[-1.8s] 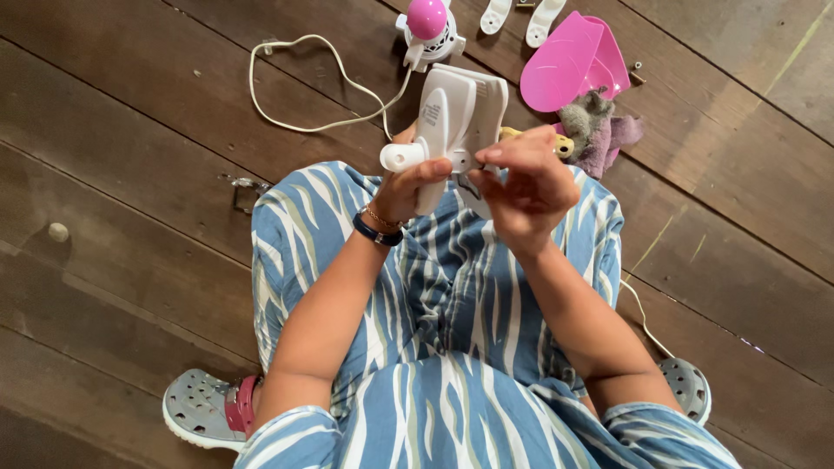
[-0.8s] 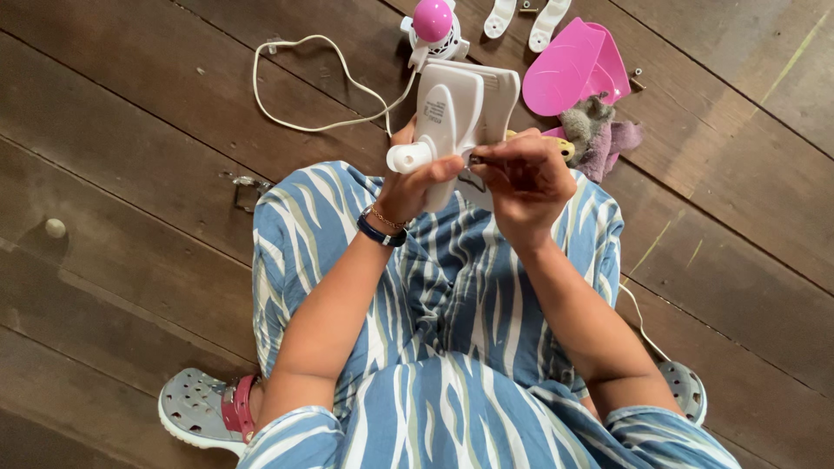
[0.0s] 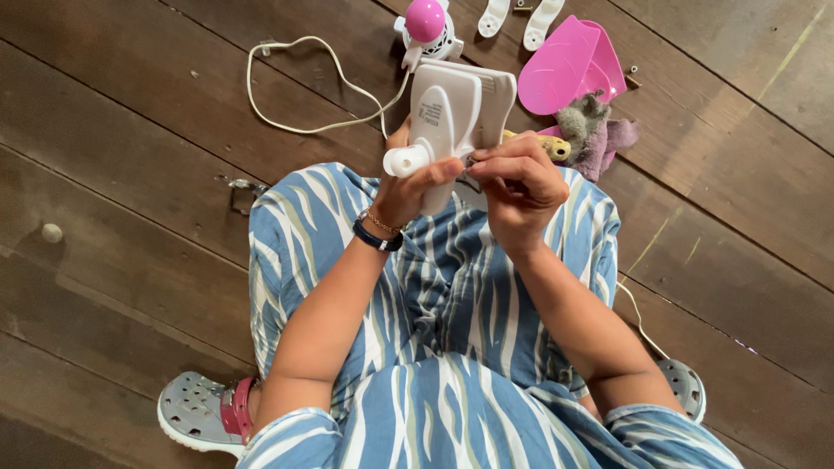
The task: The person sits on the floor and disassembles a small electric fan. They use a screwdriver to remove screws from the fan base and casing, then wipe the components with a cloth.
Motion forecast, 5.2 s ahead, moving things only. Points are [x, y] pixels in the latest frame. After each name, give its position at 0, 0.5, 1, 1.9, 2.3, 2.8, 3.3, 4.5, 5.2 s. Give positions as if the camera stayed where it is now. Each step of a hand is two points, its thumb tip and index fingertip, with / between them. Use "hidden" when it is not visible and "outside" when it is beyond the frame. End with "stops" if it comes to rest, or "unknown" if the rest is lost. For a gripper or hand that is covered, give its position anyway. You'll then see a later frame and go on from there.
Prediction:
white plastic fan clamp base: [452, 133] [456, 133] [445, 129] [434, 123] [440, 128] [444, 141] [452, 145] [450, 134] [439, 125]
small metal screw: [470, 162] [473, 165] [466, 154] [474, 137] hidden hidden hidden [482, 147] hidden
left hand: [455, 165]/[453, 123] [461, 172]/[453, 115] [458, 156]/[449, 113] [465, 147]/[429, 106] [453, 141]/[448, 124] [437, 131]/[458, 129] [435, 148]/[448, 122] [456, 174]/[432, 99] [430, 143]/[423, 98]
right hand: [476, 170]/[481, 168] [481, 172]/[481, 170] [467, 164]/[473, 155] [480, 136]/[485, 135] [467, 141]/[469, 128] [473, 138]/[467, 125] [484, 139]/[479, 139] [482, 149]/[492, 141] [477, 137]/[477, 119]

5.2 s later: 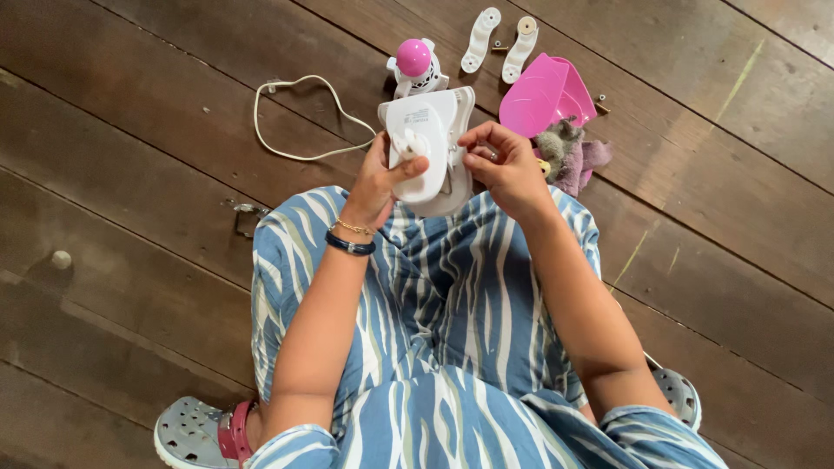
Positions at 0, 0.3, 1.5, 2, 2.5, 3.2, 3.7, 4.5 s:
white plastic fan clamp base: [429, 149] [394, 144] [414, 232] [416, 252] [418, 254] [405, 263] [383, 261] [316, 254]
yellow-handled screwdriver: [500, 158] [483, 173] outside outside outside outside outside outside
left hand: [421, 162]/[413, 127] [371, 145]/[380, 120] [377, 227]/[399, 213] [380, 251]/[406, 228] [389, 250]/[410, 229] [394, 267]/[408, 223] [372, 263]/[386, 226] [305, 253]/[312, 216]
right hand: [462, 160]/[462, 144] [478, 148]/[475, 126] [509, 325]/[487, 298] [505, 345]/[481, 318] [510, 350]/[485, 324] [525, 342]/[481, 321] [496, 339]/[456, 315] [398, 322]/[368, 289]

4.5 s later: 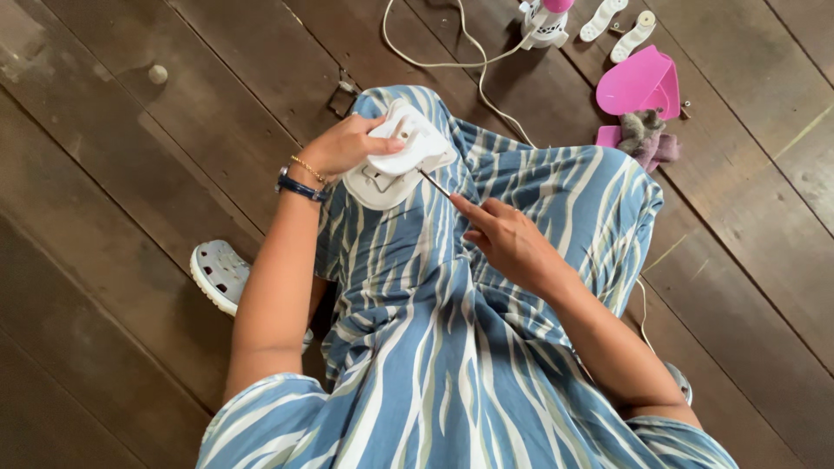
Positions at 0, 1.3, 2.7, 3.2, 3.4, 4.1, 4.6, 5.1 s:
yellow-handled screwdriver: [474, 218] [471, 213] [473, 219] [473, 235] [476, 234] [477, 224] [474, 229] [476, 233]
left hand: [403, 142]/[405, 121] [392, 208]/[382, 138] [426, 154]/[393, 110] [426, 157]/[394, 115] [427, 159]/[393, 119] [429, 157]/[398, 110] stops
right hand: [465, 235]/[452, 194] [478, 227]/[454, 196] [478, 232]/[450, 196] [470, 235]/[457, 223] [474, 243]/[459, 223] [485, 244]/[463, 209] [480, 238]/[462, 213] [473, 246]/[468, 217]

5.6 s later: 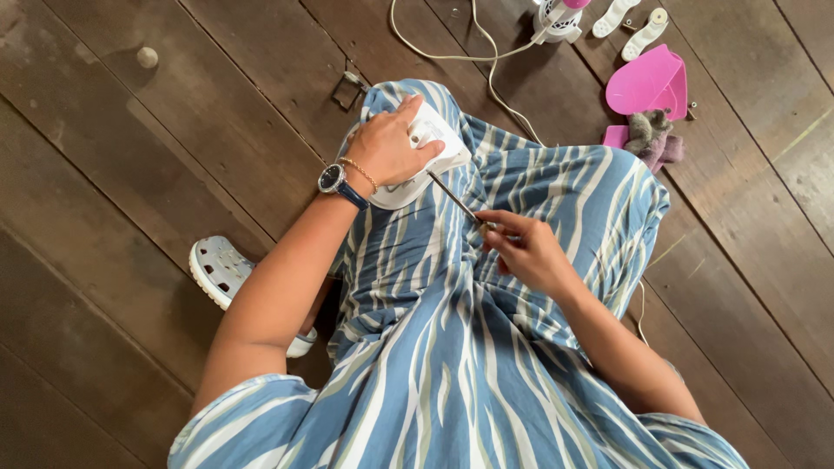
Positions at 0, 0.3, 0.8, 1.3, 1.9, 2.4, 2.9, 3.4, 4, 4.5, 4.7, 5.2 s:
right hand: [488, 235]/[478, 214] [481, 243]/[481, 223] [492, 233]/[486, 205] [483, 237]/[477, 216] [488, 239]/[486, 211] [482, 245]/[478, 219] [493, 231]/[486, 207] [487, 234]/[481, 209] [488, 234]/[492, 213] [485, 240]/[486, 221] [481, 249]/[493, 222] [489, 241]/[480, 213]

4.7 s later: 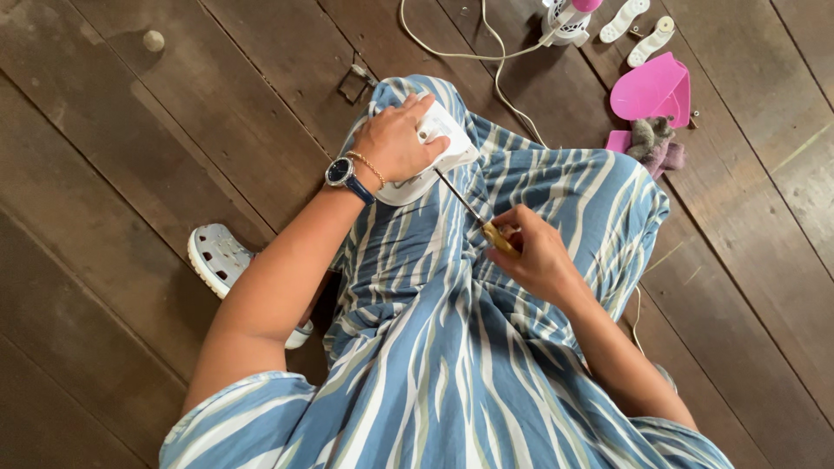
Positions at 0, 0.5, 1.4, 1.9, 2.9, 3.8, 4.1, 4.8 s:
right hand: [485, 249]/[499, 221] [494, 240]/[486, 212] [494, 237]/[498, 215] [486, 244]/[489, 223] [488, 241]/[488, 225] [503, 229]/[490, 226] [502, 242]/[503, 213] [493, 245]/[496, 230]

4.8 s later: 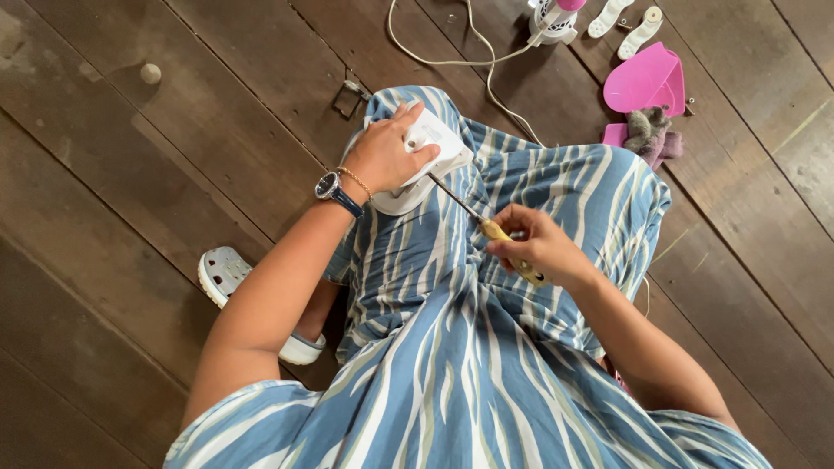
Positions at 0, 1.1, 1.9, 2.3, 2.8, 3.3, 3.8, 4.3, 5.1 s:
white plastic fan clamp base: [422, 155] [420, 157] [411, 157] [420, 160] [462, 163] [477, 164] [476, 112] [440, 158] [430, 158]
yellow-handled screwdriver: [489, 228] [484, 229] [504, 225] [515, 198] [544, 160] [549, 153] [543, 154] [521, 150] [508, 210]
left hand: [435, 152]/[416, 102] [434, 156]/[417, 104] [414, 151]/[378, 98] [416, 169]/[371, 126] [448, 198]/[468, 100] [459, 188]/[496, 124] [459, 140]/[430, 67] [430, 130]/[433, 108] [445, 152]/[422, 121]
right hand: [487, 244]/[489, 230] [497, 230]/[479, 227] [506, 222]/[486, 208] [513, 187]/[495, 186] [521, 167]/[518, 149] [518, 163]/[519, 147] [517, 154]/[524, 152] [502, 139]/[494, 142] [513, 219]/[495, 182]

